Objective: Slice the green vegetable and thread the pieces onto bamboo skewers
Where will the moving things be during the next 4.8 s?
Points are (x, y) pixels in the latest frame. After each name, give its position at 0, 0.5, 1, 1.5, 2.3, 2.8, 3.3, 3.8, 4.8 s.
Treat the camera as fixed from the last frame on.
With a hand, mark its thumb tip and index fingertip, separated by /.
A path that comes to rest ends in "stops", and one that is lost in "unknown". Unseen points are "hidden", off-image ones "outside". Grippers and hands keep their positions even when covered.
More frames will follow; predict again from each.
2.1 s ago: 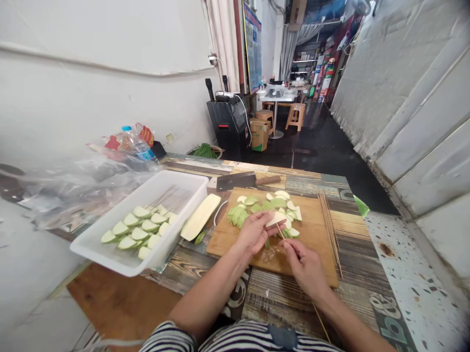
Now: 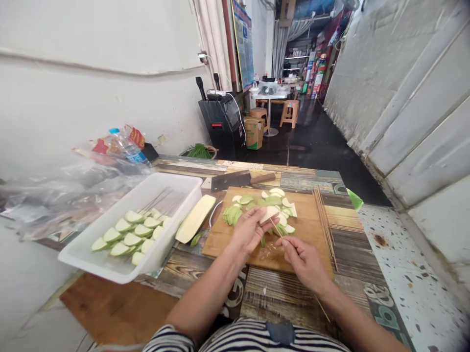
bamboo skewer: (295, 259) (299, 255) (329, 241) (322, 248) (315, 245) (305, 246) (333, 240) (332, 240) (300, 264)
half-moon zucchini slice: (269, 214) (290, 230) (325, 220) (316, 227) (312, 230) (297, 227) (332, 221) (329, 222) (292, 246)
left hand: (266, 207)/(264, 208) (291, 224)/(291, 224) (288, 221)/(280, 215) (311, 216)/(310, 215) (310, 224)/(309, 220) (300, 218)/(301, 219) (297, 216)/(296, 210) (285, 225)/(286, 222) (260, 199)/(263, 198)
right hand: (282, 242)/(277, 247) (292, 240)/(288, 248) (323, 227)/(313, 229) (317, 233)/(306, 236) (307, 240)/(301, 247) (304, 247)/(297, 249) (329, 230)/(320, 229) (328, 231)/(319, 229) (294, 256)/(287, 259)

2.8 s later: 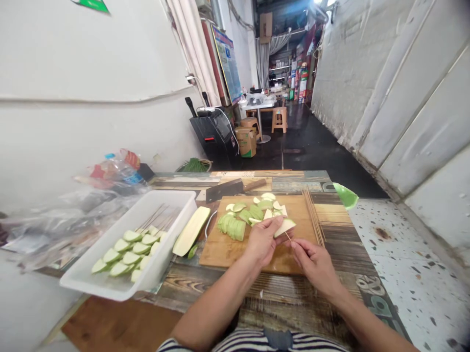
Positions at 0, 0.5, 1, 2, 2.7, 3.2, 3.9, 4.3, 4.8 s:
bamboo skewer: (294, 244) (319, 235) (318, 236) (291, 263) (292, 260) (291, 259) (288, 258) (286, 257) (291, 253)
half-moon zucchini slice: (284, 227) (316, 218) (314, 219) (283, 246) (285, 246) (282, 245) (281, 243) (279, 242) (283, 238)
half-moon zucchini slice: hidden hidden hidden (253, 205) (256, 207) (259, 209) (260, 210) (260, 210) (270, 215)
left hand: (284, 218)/(287, 219) (282, 216)/(282, 211) (277, 227)/(277, 224) (250, 204)/(252, 204) (254, 206)/(256, 205) (255, 204)/(258, 205) (258, 206)/(258, 207) (258, 207)/(258, 207) (268, 210)/(269, 211)
right hand: (292, 245)/(287, 249) (313, 227)/(307, 226) (313, 227)/(306, 227) (284, 255)/(280, 259) (284, 253)/(281, 261) (282, 251)/(278, 259) (281, 248)/(277, 256) (280, 248)/(276, 254) (283, 246)/(278, 251)

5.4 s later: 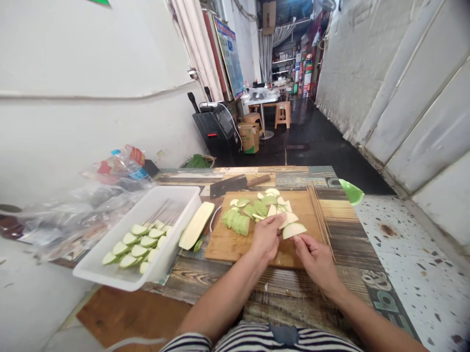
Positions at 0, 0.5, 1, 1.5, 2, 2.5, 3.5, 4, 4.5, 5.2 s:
bamboo skewer: (302, 246) (323, 232) (322, 231) (299, 248) (294, 253) stops
half-moon zucchini slice: (294, 231) (317, 216) (318, 216) (291, 235) (287, 240) stops
half-moon zucchini slice: (289, 220) (313, 204) (313, 204) (283, 224) (278, 230) stops
left hand: (287, 211)/(288, 212) (271, 225)/(276, 224) (280, 219)/(279, 226) (258, 199)/(259, 197) (253, 200)/(254, 199) (251, 200)/(253, 199) (252, 201)/(254, 200) (252, 201)/(254, 200) (253, 202)/(255, 201) (258, 201)/(260, 201)
right hand: (295, 239)/(291, 242) (317, 222)/(310, 223) (316, 224)/(309, 225) (292, 244)/(288, 248) (289, 249)/(284, 253) stops

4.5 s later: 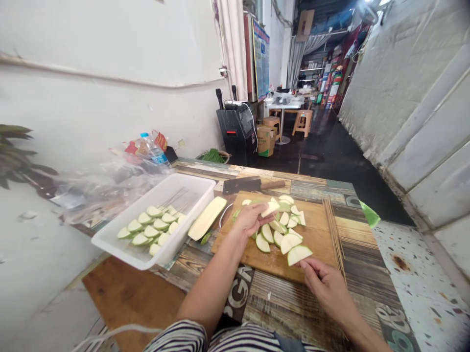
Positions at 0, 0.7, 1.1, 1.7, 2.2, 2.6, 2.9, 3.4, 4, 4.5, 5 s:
bamboo skewer: (305, 269) (306, 267) (302, 268) (303, 267) (302, 266) (304, 262) (306, 261) (317, 254) (311, 257) (334, 249) (329, 248)
half-moon zucchini slice: (299, 254) (300, 253) (296, 254) (297, 251) (296, 250) (298, 246) (300, 245) (313, 241) (304, 243) (330, 233) (325, 234)
half-moon zucchini slice: (290, 242) (291, 239) (288, 241) (290, 238) (290, 238) (291, 235) (293, 234) (306, 228) (298, 231) (326, 220) (322, 220)
half-moon zucchini slice: (270, 208) (275, 210) (275, 211) (279, 212) (279, 214) (288, 222) (289, 221) (302, 214) (293, 219) (324, 207) (319, 208)
green-edged zucchini slice: (263, 243) (263, 243) (263, 243) (263, 243) (263, 243) (263, 243) (263, 243) (263, 243) (278, 244) (286, 245) (291, 247)
left hand: (268, 206)/(270, 206) (274, 207)/(275, 207) (273, 205)/(275, 205) (275, 207)/(277, 207) (276, 208)/(279, 208) (287, 215)/(291, 216) (288, 214)/(293, 217) (278, 204)/(285, 204) (287, 214)/(296, 214) (276, 243)/(289, 242) (299, 252)/(303, 240)
right hand: (301, 264)/(293, 267) (300, 261)/(293, 266) (298, 263)/(291, 267) (297, 260)/(292, 264) (297, 257)/(291, 264) (299, 255)/(292, 258) (301, 255)/(293, 258) (312, 254)/(306, 252) (310, 255)/(305, 248) (328, 240)/(325, 242) (326, 242)/(319, 243)

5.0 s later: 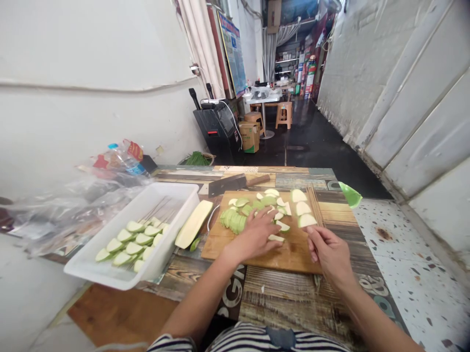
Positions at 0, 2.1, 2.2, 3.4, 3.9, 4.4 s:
bamboo skewer: (311, 234) hidden (332, 227) (294, 248) stops
half-moon zucchini slice: (307, 221) hidden (329, 216) (289, 237) stops
half-moon zucchini slice: (303, 208) hidden (323, 196) (276, 221) stops
half-moon zucchini slice: (299, 197) hidden (320, 182) (270, 212) stops
left hand: (284, 242)/(287, 230) (264, 200)/(264, 191) (255, 201)/(258, 194) (250, 191)/(254, 192) (253, 191)/(256, 193) (255, 192)/(256, 195)

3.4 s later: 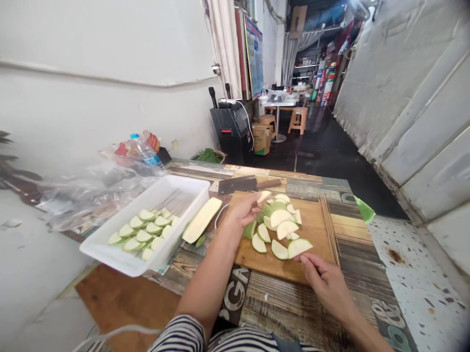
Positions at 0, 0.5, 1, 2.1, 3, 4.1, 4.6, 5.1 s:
bamboo skewer: (303, 259) (301, 259) (302, 259) (303, 258) (302, 257) hidden (166, 211) hidden
half-moon zucchini slice: (299, 247) (297, 249) (298, 248) (298, 246) (298, 246) hidden (165, 213) (161, 221)
half-moon zucchini slice: (286, 229) (284, 230) (285, 229) (286, 228) (286, 228) hidden (150, 225) (146, 229)
half-moon zucchini slice: (281, 218) (277, 220) (279, 219) (280, 217) (281, 217) hidden (137, 235) (133, 237)
small zucchini slice: (264, 197) (266, 198) (267, 200) (274, 204) (277, 205) hidden (126, 243) (121, 244)
left hand: (262, 194)/(266, 195) (265, 195)/(268, 197) (267, 196)/(267, 199) (273, 201)/(272, 203) (276, 202)/(274, 207) unknown

